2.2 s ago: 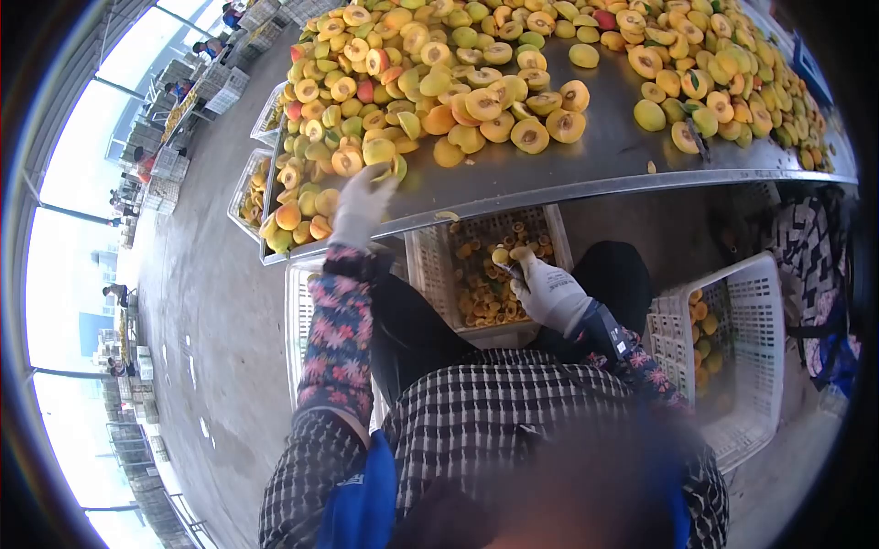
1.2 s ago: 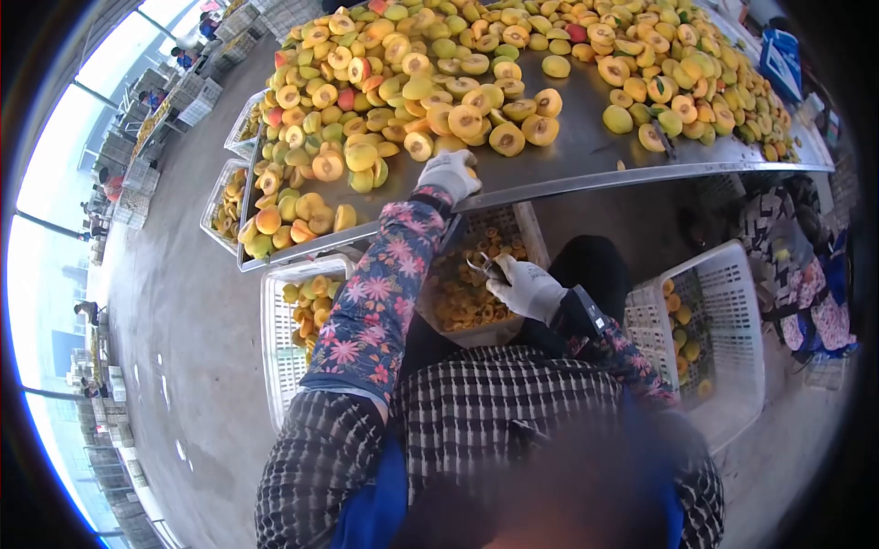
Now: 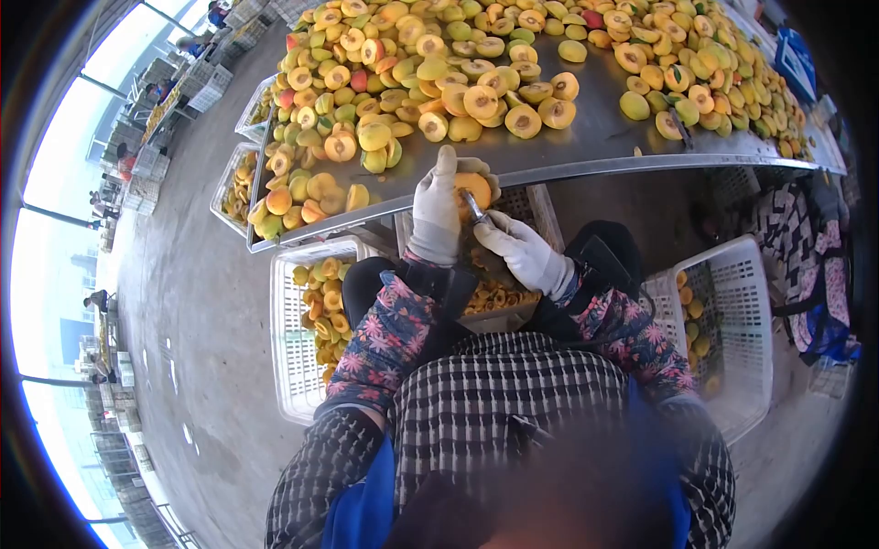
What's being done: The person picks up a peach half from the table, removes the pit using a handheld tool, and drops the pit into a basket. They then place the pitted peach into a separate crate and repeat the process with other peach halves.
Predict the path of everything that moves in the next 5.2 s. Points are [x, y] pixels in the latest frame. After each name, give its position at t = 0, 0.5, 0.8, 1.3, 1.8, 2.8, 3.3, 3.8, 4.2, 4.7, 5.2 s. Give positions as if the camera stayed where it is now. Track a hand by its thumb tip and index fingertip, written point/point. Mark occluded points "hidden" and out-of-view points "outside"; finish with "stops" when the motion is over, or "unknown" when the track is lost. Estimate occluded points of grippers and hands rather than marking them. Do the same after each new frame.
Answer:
metal pitting tool: [474, 207] [487, 223] [504, 242] [494, 247] [472, 197] [481, 234] [480, 234] [488, 219] [494, 229] [498, 217] [503, 251]
yellow peach half: [374, 135] [374, 135] [374, 135] [382, 127] [454, 181] [476, 214] [482, 218] [485, 207] [490, 208] [422, 199] hidden
left hand: [445, 148]/[474, 166] [455, 148]/[483, 164] [414, 174]/[402, 177] [392, 131]/[374, 114] [427, 149]/[461, 150] [476, 171]/[487, 201] [491, 176]/[497, 208] [480, 161]/[493, 187] [488, 164]/[500, 191] [415, 170]/[425, 169] [386, 151]/[373, 133]
right hand: [477, 227]/[468, 231] [500, 217]/[486, 243] [510, 257]/[521, 252] [503, 265]/[512, 260] [471, 213]/[483, 197] [486, 251]/[488, 238] [485, 251]/[471, 251] [496, 232]/[488, 254] [507, 228]/[496, 252] [510, 232]/[500, 235] [512, 266]/[505, 238]

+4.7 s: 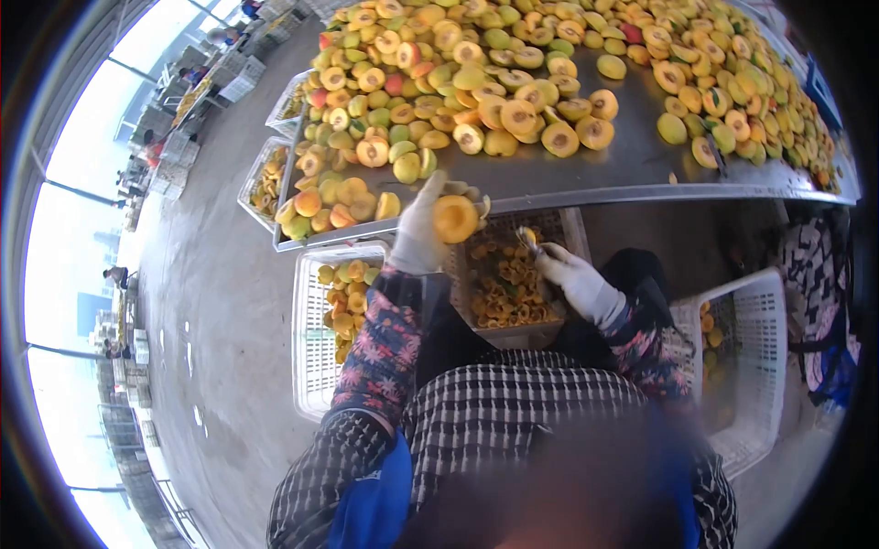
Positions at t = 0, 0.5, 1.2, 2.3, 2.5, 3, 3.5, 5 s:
metal pitting tool: [530, 242] [531, 272] [491, 200] [517, 223] [514, 225] [516, 229] [513, 232] [508, 243]
orange-yellow peach half: hidden hidden [461, 190] [500, 207] [498, 207] [503, 213] [501, 210] [508, 225]
left hand: [449, 188]/[459, 187] [419, 161]/[407, 141] [435, 168]/[456, 155] [467, 178]/[489, 175] [468, 184]/[484, 177] [472, 189]/[492, 185] [474, 190]/[492, 185] [496, 179]/[518, 208]
right hand: [541, 259]/[530, 259] [540, 289]/[534, 260] [495, 227]/[507, 208] [512, 241]/[529, 226] [505, 241]/[519, 227] [511, 246]/[524, 236] [509, 251]/[517, 236] [505, 260]/[499, 257]

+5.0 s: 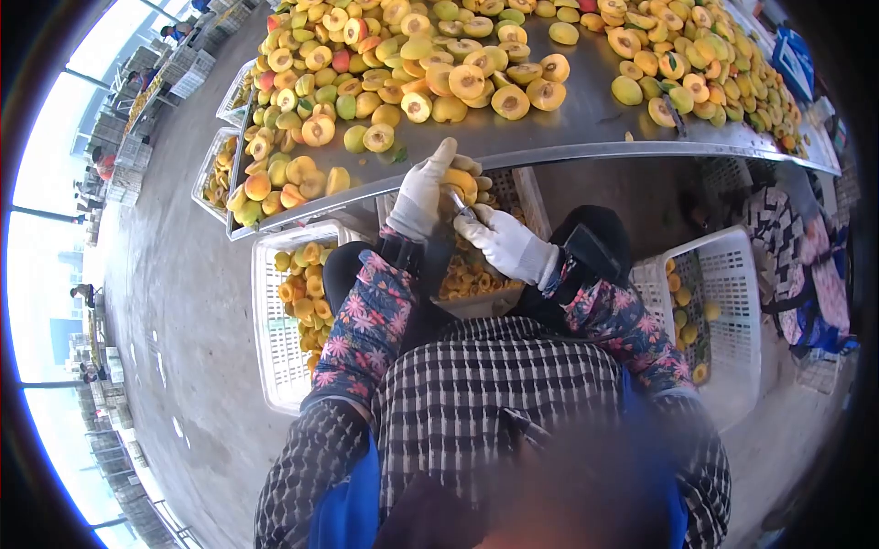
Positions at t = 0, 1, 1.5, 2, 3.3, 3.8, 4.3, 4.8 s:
metal pitting tool: [460, 205] [466, 209] [466, 202] [468, 242] [475, 197] [485, 202] [477, 217] [479, 218]
yellow-green peach half: [379, 137] [379, 137] [379, 137] [379, 137] [456, 179] [468, 183] [470, 192] [475, 200]
left hand: [444, 140]/[468, 168] [445, 141]/[472, 168] [423, 133]/[456, 150] [360, 133]/[344, 122] [430, 142]/[456, 152] [438, 144]/[466, 156] [442, 144]/[468, 169] [468, 150]/[484, 186]
right hand: [458, 221]/[452, 220] [463, 218]/[458, 224] [480, 222]/[469, 237] [480, 260]/[484, 254] [474, 221]/[487, 204] [489, 225]/[497, 199] [478, 236]/[485, 216] [479, 236]/[471, 232]

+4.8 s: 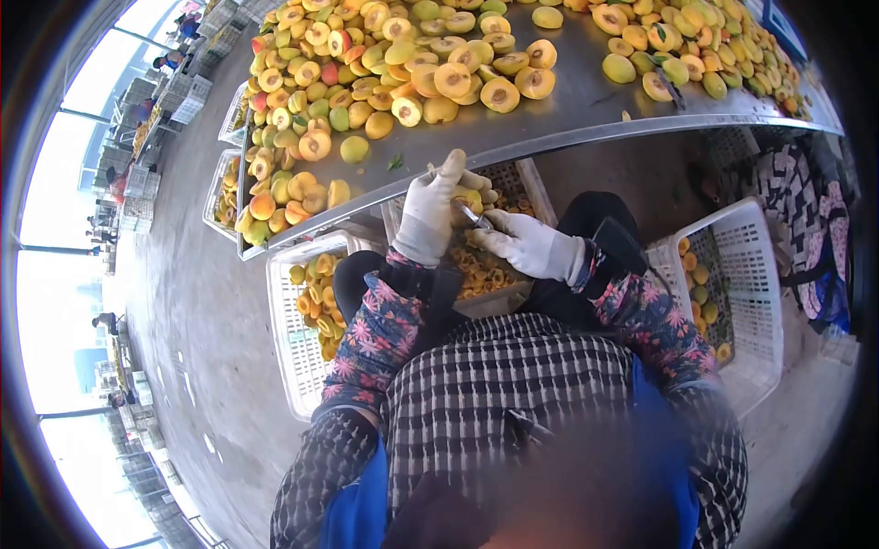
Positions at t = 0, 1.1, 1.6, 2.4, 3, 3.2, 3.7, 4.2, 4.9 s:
metal pitting tool: [475, 218] [472, 226] [478, 222] [475, 218] [453, 199] [461, 211] [462, 225] [456, 234] [469, 230]
yellow-green peach half: [466, 202] [471, 200] [353, 202] hidden hidden hidden hidden hidden hidden
yellow-green peach half: [354, 150] [354, 150] [354, 150] [356, 128] [434, 188] [444, 200] [442, 207] [446, 211] hidden
left hand: [453, 151]/[476, 185] [445, 150]/[479, 178] [366, 197]/[362, 197] [338, 117]/[359, 117] [407, 163]/[445, 165] [418, 166]/[457, 181] [392, 159]/[446, 177] [419, 162]/[457, 200] [270, 269]/[275, 257]
right hand: [476, 236]/[469, 232] [484, 223]/[478, 253] [487, 237]/[487, 245] [483, 233]/[478, 234] [462, 222]/[470, 203] [473, 232]/[481, 215] [467, 240]/[471, 227] [464, 248]/[465, 242] [481, 239]/[479, 251]

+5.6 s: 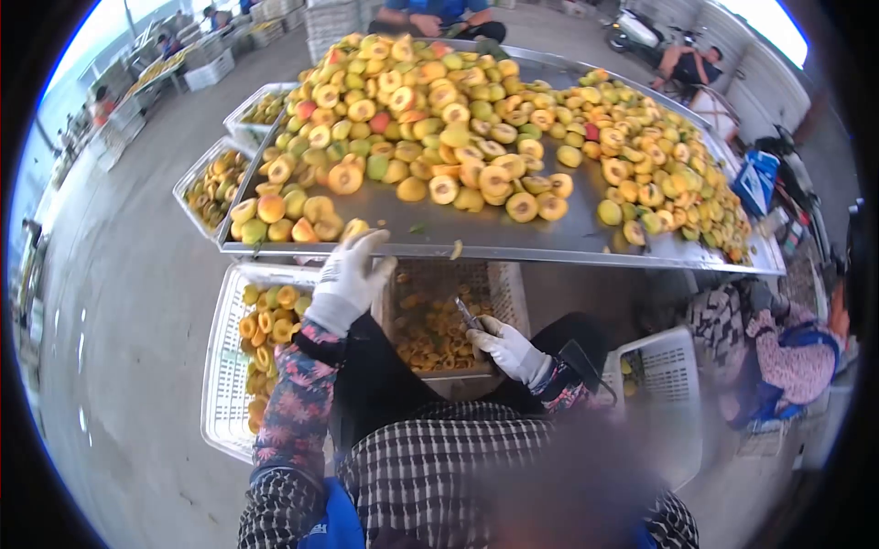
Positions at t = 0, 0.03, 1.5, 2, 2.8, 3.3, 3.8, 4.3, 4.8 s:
metal pitting tool: [467, 314] [474, 315] [586, 171] [487, 156] [460, 57] [450, 90] [470, 122] [561, 152] [569, 232]
heap of peach halves: [419, 126] [419, 126] [419, 126] [391, 135] [402, 155] [408, 183] [409, 167] [412, 147] [417, 149]
left hand: [390, 261]/[383, 236] [407, 260]/[401, 234] [489, 279]/[489, 247] [348, 118]/[337, 105] [399, 71]/[397, 60] [412, 124]/[420, 114] [432, 147]/[432, 134] [458, 176]/[453, 149] [507, 200]/[514, 179]
right hand: [470, 335]/[464, 332] [476, 335]/[469, 332] [576, 181]/[576, 181] [489, 158]/[485, 155] [456, 65]/[454, 63] [446, 95]/[446, 95] [468, 133]/[470, 127] [548, 155]/[546, 152] [561, 247]/[554, 247]

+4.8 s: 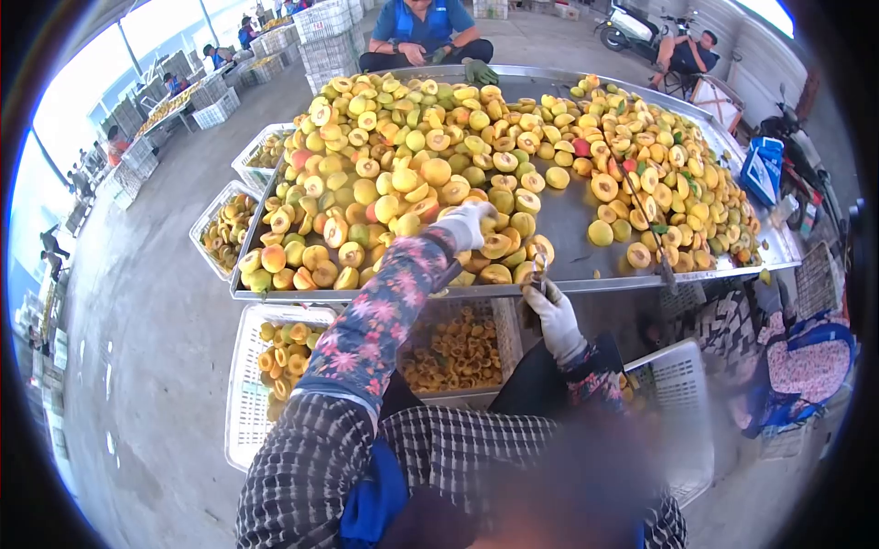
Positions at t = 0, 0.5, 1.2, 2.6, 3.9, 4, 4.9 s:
metal pitting tool: [540, 270] [456, 282] [449, 315] [434, 332] [461, 347] [458, 351] [448, 304]
large yellow peach half: [486, 222] [429, 270] [427, 306] [431, 310] hidden hidden hidden
orange-yellow peach half: hidden hidden [458, 254] [458, 254] [458, 254] [458, 254] [433, 286]
left hand: [484, 239]/[491, 216] [394, 240]/[428, 233] [436, 305]/[417, 267] [407, 283]/[435, 291] [422, 255]/[418, 231] [466, 250]/[457, 221] [400, 257]/[434, 257]
right hand: [531, 287]/[526, 286] [459, 313]/[463, 297] [456, 332]/[462, 316] [436, 351]/[435, 340] [468, 364]/[470, 336] [467, 370]/[470, 341] [449, 320]/[459, 302]

